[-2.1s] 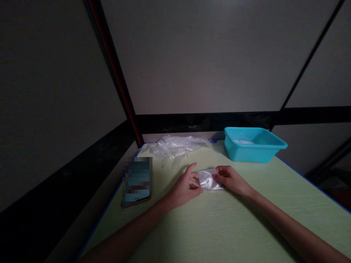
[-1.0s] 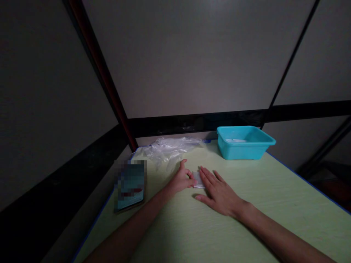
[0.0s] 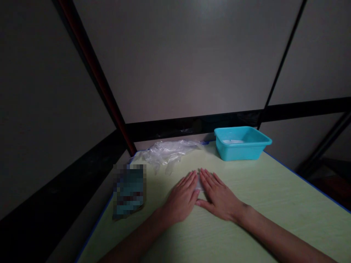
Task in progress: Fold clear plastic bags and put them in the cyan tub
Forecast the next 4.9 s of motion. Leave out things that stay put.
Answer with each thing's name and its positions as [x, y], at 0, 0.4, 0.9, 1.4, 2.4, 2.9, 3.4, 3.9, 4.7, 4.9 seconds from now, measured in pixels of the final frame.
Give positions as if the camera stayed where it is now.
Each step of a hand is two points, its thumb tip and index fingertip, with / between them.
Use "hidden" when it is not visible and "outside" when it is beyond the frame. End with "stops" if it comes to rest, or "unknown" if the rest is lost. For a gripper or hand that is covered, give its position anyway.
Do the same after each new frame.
left hand: [198, 192]/[200, 177] [198, 195]/[200, 178] [199, 198]/[199, 176] [204, 204]/[204, 180] [198, 203]/[196, 171] [198, 187]/[197, 187] [199, 181]/[199, 181] [197, 185]/[194, 172] [199, 186]/[199, 172] [200, 186]/[198, 170]
right hand: [197, 203]/[198, 175] [196, 207]/[198, 178] [198, 206]/[199, 175] [199, 207]/[199, 178] [209, 192]/[207, 192] [210, 177]/[210, 180] [206, 181]/[202, 175] [206, 182]/[202, 174] [206, 184]/[201, 171] [206, 184]/[201, 169]

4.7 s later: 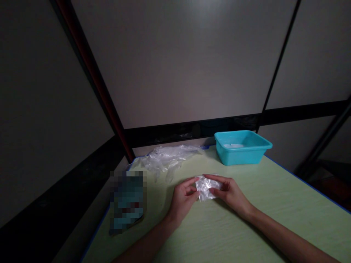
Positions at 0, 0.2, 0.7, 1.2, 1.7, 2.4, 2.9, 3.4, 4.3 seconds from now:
left hand: [203, 193]/[201, 178] [203, 193]/[200, 176] [204, 194]/[203, 179] [205, 198]/[205, 181] [206, 197]/[203, 176] [205, 197]/[196, 169] [204, 195]/[203, 180] [203, 194]/[201, 176] [203, 193]/[204, 180]

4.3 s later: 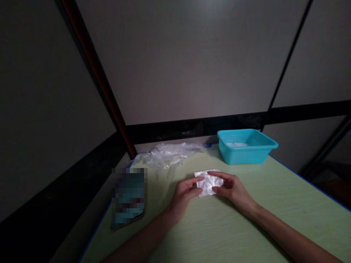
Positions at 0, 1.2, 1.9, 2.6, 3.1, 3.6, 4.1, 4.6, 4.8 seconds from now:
folded clear plastic bag: [209, 183] [207, 184] [207, 184] [208, 186] [206, 186] [206, 184] [203, 181] stops
left hand: [203, 191]/[205, 178] [207, 194]/[201, 173] [207, 195]/[202, 173] [208, 195]/[199, 170] [208, 195]/[198, 170] [206, 193]/[195, 166] [205, 189]/[190, 165] stops
right hand: [212, 190]/[207, 174] [210, 192]/[206, 171] [211, 192]/[206, 174] [217, 176]/[211, 166] [215, 177]/[208, 167] [214, 179]/[208, 165] [217, 174]/[215, 172] [214, 177]/[217, 180] [215, 177]/[217, 180]

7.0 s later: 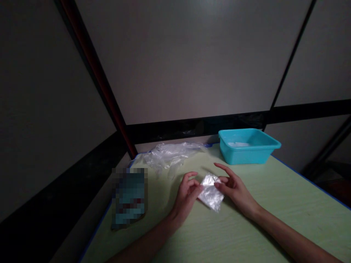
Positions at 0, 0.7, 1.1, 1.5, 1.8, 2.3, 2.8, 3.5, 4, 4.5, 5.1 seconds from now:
folded clear plastic bag: [211, 192] [206, 189] [210, 187] [239, 154] [255, 143] [256, 143] [254, 152] [252, 166] [241, 164] [242, 167] [240, 146]
cyan plastic tub: [247, 146] [247, 146] [247, 146] [247, 146] [244, 147] [246, 148] [245, 163] [247, 165] [250, 163] [253, 165] [243, 146]
left hand: [204, 185]/[199, 175] [199, 183]/[189, 170] [196, 179]/[190, 174] [216, 147]/[215, 148] [224, 139]/[224, 141] [221, 147]/[219, 150] [220, 165]/[219, 166] [221, 163]/[223, 163] [220, 162]/[222, 159] [223, 164]/[224, 160] [222, 145]/[217, 150]
right hand: [215, 184]/[214, 165] [212, 187]/[207, 180] [214, 183]/[211, 176] [247, 147]/[243, 141] [263, 136]/[259, 131] [264, 132]/[259, 130] [255, 146]/[239, 140] [258, 165]/[252, 167] [253, 167]/[248, 175] [250, 164]/[254, 169] [255, 157]/[250, 154]

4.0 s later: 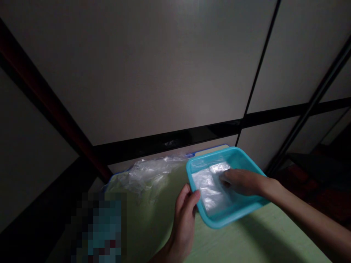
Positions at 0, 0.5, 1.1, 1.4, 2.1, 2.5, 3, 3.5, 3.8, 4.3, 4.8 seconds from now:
folded clear plastic bag: [222, 175] [222, 178] [220, 158] stops
cyan plastic tub: [227, 187] [230, 189] [221, 162] stops
loose clear plastic bag: hidden hidden hidden hidden hidden hidden [160, 174] [157, 162] [165, 157] [184, 205] [187, 203]
left hand: [200, 191]/[202, 185] [203, 192]/[204, 185] [203, 162]/[199, 167] [205, 158]/[200, 163] [198, 178]/[195, 179] [180, 215]/[177, 215] [182, 216]/[179, 213] [181, 214]/[178, 212] [176, 206]/[176, 200] [160, 193]/[173, 191] [175, 204]/[167, 192]
right hand: [231, 182]/[228, 190] [228, 179]/[231, 185] [232, 175]/[228, 170] [233, 173]/[225, 163] [232, 174]/[224, 160] [178, 184]/[173, 182] [172, 170]/[171, 171] [161, 158]/[162, 156] [171, 158]/[168, 163] [195, 206]/[192, 207] [205, 192]/[206, 178]

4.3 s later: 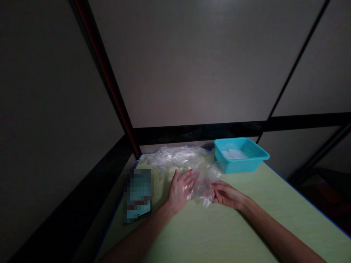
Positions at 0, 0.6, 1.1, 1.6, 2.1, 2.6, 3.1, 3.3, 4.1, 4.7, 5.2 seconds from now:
loose clear plastic bag: [201, 185] [203, 185] [202, 184] [203, 190] [208, 201] [201, 212] [195, 209] [196, 210] [208, 212] [208, 209] [207, 208]
left hand: [182, 171]/[192, 173] [193, 183]/[186, 173] [198, 199]/[203, 184] [208, 214]/[210, 191] [206, 202]/[207, 194] [219, 232]/[219, 223] [229, 252]/[231, 218] outside/[240, 231] [226, 242]/[231, 213] outside/[237, 229] outside/[236, 234]
right hand: [210, 188]/[207, 188] [220, 180]/[222, 169] [211, 201]/[200, 189] unknown

